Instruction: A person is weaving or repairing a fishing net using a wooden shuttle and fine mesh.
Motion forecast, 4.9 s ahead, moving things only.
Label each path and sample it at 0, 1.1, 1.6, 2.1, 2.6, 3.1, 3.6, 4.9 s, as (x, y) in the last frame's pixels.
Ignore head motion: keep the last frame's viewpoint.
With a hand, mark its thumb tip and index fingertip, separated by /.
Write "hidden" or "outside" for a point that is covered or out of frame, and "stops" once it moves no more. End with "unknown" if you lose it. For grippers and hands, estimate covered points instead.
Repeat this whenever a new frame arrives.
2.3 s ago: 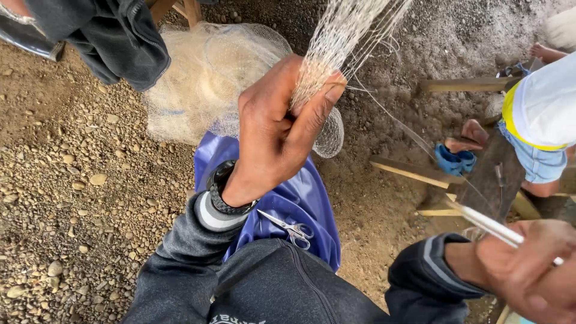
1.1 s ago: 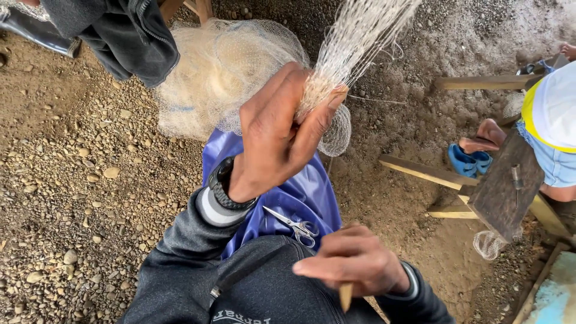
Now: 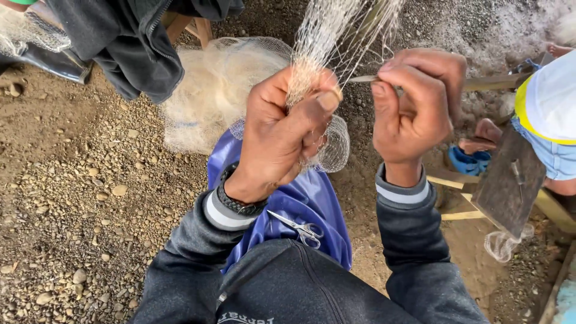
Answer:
white mesh fishing net: (306, 70) (318, 70) (317, 60) (325, 61) (315, 69) (304, 76) (313, 95) (287, 73)
wooden netting shuttle: (396, 81) (353, 79) (339, 50) (372, 130) (471, 152) (373, 218) (344, 255) (401, 163)
left hand: (335, 95)/(335, 96) (341, 90)/(337, 87) (330, 72)/(320, 82) (334, 75)/(331, 68) (329, 80)/(324, 75) (319, 87)/(312, 87) (321, 110)/(313, 107) (313, 93)/(308, 82)
right hand: (384, 79)/(387, 69) (347, 105)/(351, 84) (354, 127)/(350, 129) (364, 148)/(372, 139) (456, 176)/(428, 149) (347, 204)/(341, 200) (320, 233)/(307, 226) (362, 153)/(347, 151)

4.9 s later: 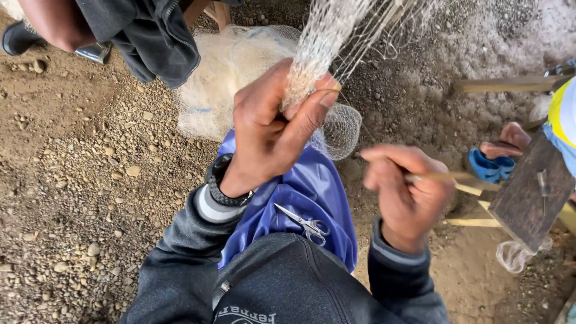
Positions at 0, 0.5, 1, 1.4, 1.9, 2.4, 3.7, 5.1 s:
white mesh fishing net: (306, 72) (307, 55) (303, 56) (292, 53) (284, 59) (276, 66) (291, 184) (294, 171)
wooden netting shuttle: (423, 176) (388, 243) (422, 214) (364, 231) (313, 271) (422, 236) (433, 270) (458, 299)
left hand: (333, 95)/(329, 83) (318, 78)/(315, 75) (313, 74)/(311, 64) (310, 75)/(307, 72) (304, 79)/(303, 79) (294, 88)/(312, 87) (318, 213)/(332, 191) (336, 214)/(329, 188)
right hand: (381, 162)/(365, 158) (352, 238)/(343, 246) (368, 209)/(352, 212) (319, 289)/(300, 244) (290, 243)/(268, 224) (381, 224)/(367, 212) (415, 264)/(387, 239) (424, 299)/(407, 300)

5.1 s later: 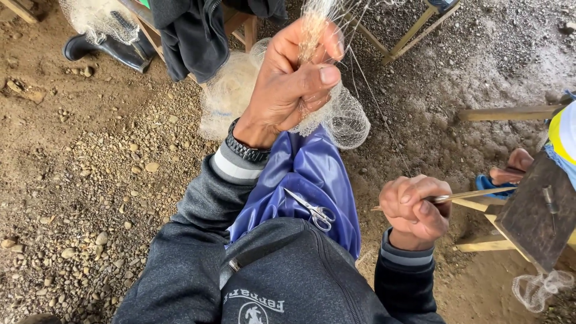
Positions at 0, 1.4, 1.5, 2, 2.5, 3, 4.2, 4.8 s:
white mesh fishing net: (312, 31) (312, 44) (310, 44) (309, 51) (338, 76) (301, 45) (308, 48) (313, 45)
wooden netting shuttle: (445, 198) (462, 67) (474, 77) (510, 114) (308, 290) (391, 111) (384, 80) (336, 79)
left hand: (341, 69)/(336, 56) (342, 63)/(345, 56) (342, 65)/(344, 60) (339, 69)/(344, 64) (366, 106)/(368, 87) (318, 60)/(341, 61) (321, 61)/(346, 66) (324, 69)/(338, 63)
right hand: (416, 206)/(401, 205) (400, 59)/(405, 73) (413, 69)/(413, 79) (479, 103)/(471, 105) (273, 235)/(265, 222) (400, 111)/(379, 110) (376, 81)/(380, 68) (331, 81)/(320, 54)

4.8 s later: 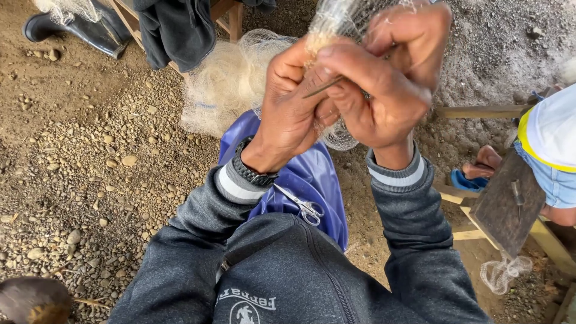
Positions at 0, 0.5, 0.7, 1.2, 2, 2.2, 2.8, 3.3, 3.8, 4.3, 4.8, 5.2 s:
white mesh fishing net: (322, 40) (311, 51) (313, 56) (316, 64) (310, 67) (308, 66) (312, 64) (312, 73) (340, 78) (311, 56) (323, 48) (320, 33)
wooden netting shuttle: (347, 77) (370, 274) (423, 185) (426, 222) (505, 173) (505, 179) (501, 185) (510, 186) (471, 155) (482, 189) (307, 234) (276, 217)
left hand: (332, 66)/(345, 60) (339, 74)/(349, 62) (344, 80)/(352, 66) (351, 89)/(351, 74) (348, 94)/(344, 77) (343, 89)/(342, 75) (346, 83)/(346, 68) (347, 92)/(341, 92) (342, 81)/(353, 81) (342, 58)/(337, 65) (331, 64)/(355, 56) (305, 40)/(350, 29)
right hand: (342, 79)/(329, 50) (353, 241)/(352, 219) (406, 191)/(397, 152) (390, 201)/(388, 187) (471, 159)/(454, 154) (469, 164)/(454, 158) (454, 170)/(444, 162) (493, 178)/(480, 173) (457, 147)/(466, 151) (465, 172)/(454, 176) (285, 224)/(287, 179) (306, 273)/(303, 222)

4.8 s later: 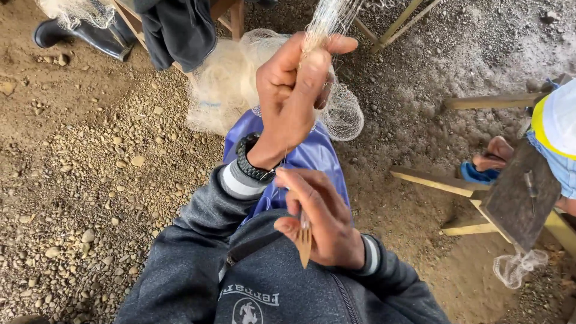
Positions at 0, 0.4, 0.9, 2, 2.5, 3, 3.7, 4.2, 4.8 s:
white mesh fishing net: (315, 40) (311, 25) (342, 31) (327, 34) (344, 55) (334, 62) (353, 70) (340, 65) (333, 65)
wooden netting shuttle: (305, 229) (272, 213) (259, 200) hidden hidden hidden hidden hidden hidden
left hand: (324, 56)/(349, 47) (295, 33)/(342, 19) (329, 46)/(323, 96) (323, 50)/(351, 56) (341, 73)/(363, 59) (353, 85)/(360, 63) (362, 90)/(363, 67) (352, 79)/(362, 69) (369, 100)/(359, 70)
right hand: (283, 220)/(284, 175) (308, 269)/(303, 218) (364, 68)/(354, 52) (388, 45)/(383, 49) (369, 71)/(383, 50) (386, 61)/(379, 61) (374, 84)/(375, 68) (384, 78)/(372, 84) (385, 81)/(377, 83)

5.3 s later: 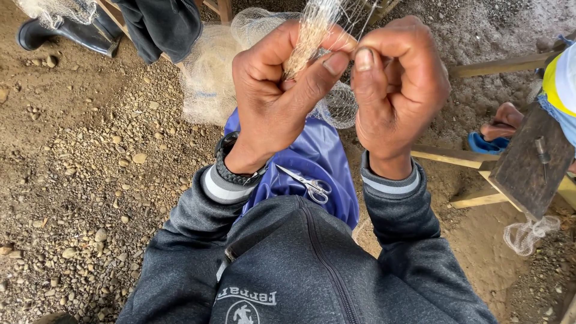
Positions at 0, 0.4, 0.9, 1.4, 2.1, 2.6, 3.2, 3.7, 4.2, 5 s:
white mesh fishing net: (309, 40) (316, 39) (314, 38) (286, 27) (292, 28) (287, 26) (293, 23) outside outside outside
small silver scissors: (307, 183) (307, 183) (307, 183) (307, 183) (307, 183) (307, 183) (307, 183) (303, 179) (305, 179) (438, 91)
left hand: (344, 58)/(347, 48) (341, 58)/(344, 37) (332, 53)/(339, 34) (331, 52)/(330, 35) (341, 47)/(332, 32) (327, 32)/(333, 23) (322, 31)/(335, 30) (294, 15)/(324, 12) outside (436, 5)/outside
right hand: (369, 50)/(359, 55) (367, 49)/(361, 45) (346, 107)/(343, 106) (376, 113)/(366, 108) (340, 120)/(333, 68) (334, 130)/(327, 111) (380, 88)/(378, 64) (319, 199)/(312, 192) (316, 191)/(312, 179) (403, 96)/(440, 62)

